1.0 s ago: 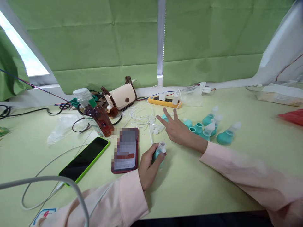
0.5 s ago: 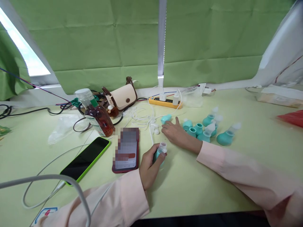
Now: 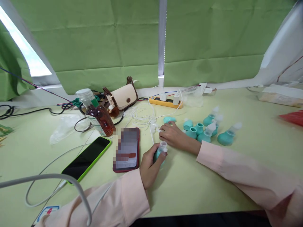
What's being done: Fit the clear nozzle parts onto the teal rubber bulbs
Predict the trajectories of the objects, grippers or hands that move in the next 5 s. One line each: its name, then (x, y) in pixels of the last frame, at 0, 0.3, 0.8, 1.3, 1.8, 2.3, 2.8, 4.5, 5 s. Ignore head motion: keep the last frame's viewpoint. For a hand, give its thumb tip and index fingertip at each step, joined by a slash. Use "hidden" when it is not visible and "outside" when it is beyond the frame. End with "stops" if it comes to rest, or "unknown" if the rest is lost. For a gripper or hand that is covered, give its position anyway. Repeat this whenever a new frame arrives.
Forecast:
teal rubber bulb with clear neck: (160, 155) (160, 157) (159, 161) (159, 162) (159, 162) (159, 165) (159, 169) (158, 163) (157, 167)
white nozzle tip: (158, 131) (165, 131) (165, 142) (165, 144) (164, 144) (163, 145) (163, 151) (164, 156) (164, 158)
left hand: (166, 152)/(167, 149) (165, 151)/(167, 150) (164, 152)/(167, 153) (162, 150)/(166, 153) (161, 150)/(165, 150) (160, 149)/(164, 153) (157, 151)/(164, 159) (165, 158)/(169, 156) unknown
right hand: (162, 135)/(163, 137) (164, 133)/(164, 127) (165, 139)/(165, 138) (166, 142)/(165, 140) (164, 142)/(167, 141) (165, 140)/(158, 146) (162, 149)/(155, 147) unknown

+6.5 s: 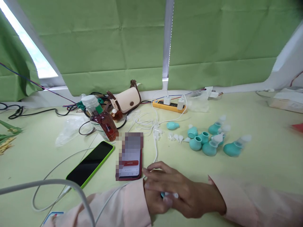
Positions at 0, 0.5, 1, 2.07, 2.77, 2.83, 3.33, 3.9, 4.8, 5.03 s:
teal rubber bulb with clear neck: (164, 195) (165, 173) (184, 128) (180, 130) stops
white nozzle tip: (174, 196) (168, 161) (188, 119) (183, 120) stops
teal rubber bulb: (192, 132) (192, 132) (192, 132) (192, 132) (193, 133) (193, 134) (189, 158) (190, 162) (187, 151) (189, 151)
right hand: (166, 197)/(147, 186) (164, 157)/(163, 160) (187, 115)/(190, 122) (195, 117)/(192, 117) (195, 132)/(191, 135) (194, 130)/(191, 133) (194, 165)/(192, 168) (190, 163)/(189, 159) (189, 157)/(189, 150) (187, 156)/(189, 149)

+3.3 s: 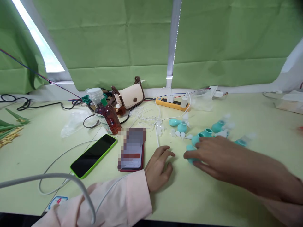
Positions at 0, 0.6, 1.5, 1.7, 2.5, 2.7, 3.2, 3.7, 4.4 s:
teal rubber bulb: (191, 153) (192, 158) (189, 148) (191, 148) (190, 148) (190, 148) stops
left hand: (168, 164)/(176, 157) (168, 137)/(171, 137) unknown
right hand: (195, 160)/(193, 163) (192, 158)/(190, 155) (190, 152)/(190, 146) (188, 152)/(190, 146) (187, 151)/(189, 146) (187, 150)/(189, 146) (187, 151)/(189, 146) (186, 150)/(190, 146) (189, 159)/(185, 145)

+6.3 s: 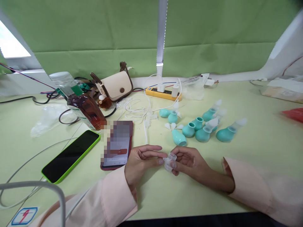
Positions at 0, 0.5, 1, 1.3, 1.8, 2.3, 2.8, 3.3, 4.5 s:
teal rubber bulb: (178, 137) (178, 137) (178, 137) (178, 137) (178, 137) (178, 137) (178, 137) (178, 137) (171, 159)
clear plastic nozzle tube: (170, 161) (169, 162) (169, 162) (170, 161) (171, 159) (171, 160) (168, 164) (166, 168) (154, 147)
left hand: (165, 161)/(162, 150) (165, 162)/(160, 151) (165, 163)/(162, 159) (160, 164)/(169, 155) (158, 172)/(168, 160) (162, 164)/(152, 156) (175, 174)/(173, 166) (177, 178)/(172, 174) (157, 151)/(161, 144)
right hand: (170, 170)/(170, 163) (169, 168)/(170, 162) (170, 168)/(171, 163) (171, 164)/(172, 163) (172, 161)/(172, 162) (171, 163)/(171, 161) (169, 170)/(166, 160) (170, 176)/(165, 167) (175, 168)/(165, 154)

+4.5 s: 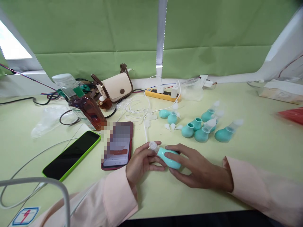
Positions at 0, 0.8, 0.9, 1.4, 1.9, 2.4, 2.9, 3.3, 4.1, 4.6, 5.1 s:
teal rubber bulb: (170, 158) (182, 154) (182, 154) (182, 157) (182, 158) (180, 159) (180, 160) (178, 158) (151, 153) (151, 155) (149, 161)
clear plastic nozzle tube: (154, 148) (163, 157) (163, 157) (164, 159) (164, 161) (164, 163) (166, 165) (161, 159) (156, 145) (156, 145) (156, 150)
white nozzle tip: hidden hidden hidden hidden hidden hidden hidden (167, 127) (167, 127) (167, 131) (168, 136)
left hand: (157, 151)/(161, 144) (166, 160)/(166, 156) (166, 160)/(166, 157) (168, 162)/(168, 159) (167, 166)/(169, 162) (166, 168)/(168, 159) (165, 170)/(170, 161) (165, 164)/(164, 154) (160, 151)/(160, 143) (158, 151)/(160, 143) (162, 157)/(159, 150)
right hand: (175, 167)/(165, 154) (187, 161)/(177, 152) (186, 162)/(178, 153) (185, 166)/(178, 154) (179, 164)/(176, 155) (177, 167)/(174, 156) (177, 170)/(174, 157) (175, 170)/(171, 154) (178, 134)/(166, 129) (174, 130)/(168, 131) (169, 127)/(168, 129)

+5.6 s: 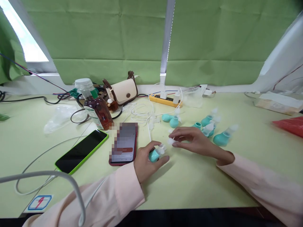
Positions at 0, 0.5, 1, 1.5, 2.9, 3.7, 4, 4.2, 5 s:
teal rubber bulb: (154, 156) (158, 163) (160, 165) (162, 166) (202, 116) (191, 118) stops
clear plastic nozzle tube: (160, 149) (166, 159) (167, 161) (167, 162) (212, 103) (199, 109) (196, 111) stops
white nozzle tip: (171, 141) (174, 155) (173, 157) (172, 159) (221, 95) (193, 110) (195, 108) stops
left hand: (167, 155)/(164, 147) (169, 163)/(171, 156) (167, 163)/(169, 154) (168, 164)/(169, 156) (167, 164)/(172, 153) (165, 163)/(172, 159) (166, 165)/(172, 162) (166, 166)/(172, 165) (162, 160)/(165, 154)
right hand: (174, 145)/(168, 139) (179, 159)/(171, 154) (178, 161)/(174, 163) (177, 164)/(171, 163) (223, 91)/(222, 93) (187, 113)/(184, 115) (181, 131)/(179, 131) (183, 133)/(178, 135) (157, 129)/(153, 128)

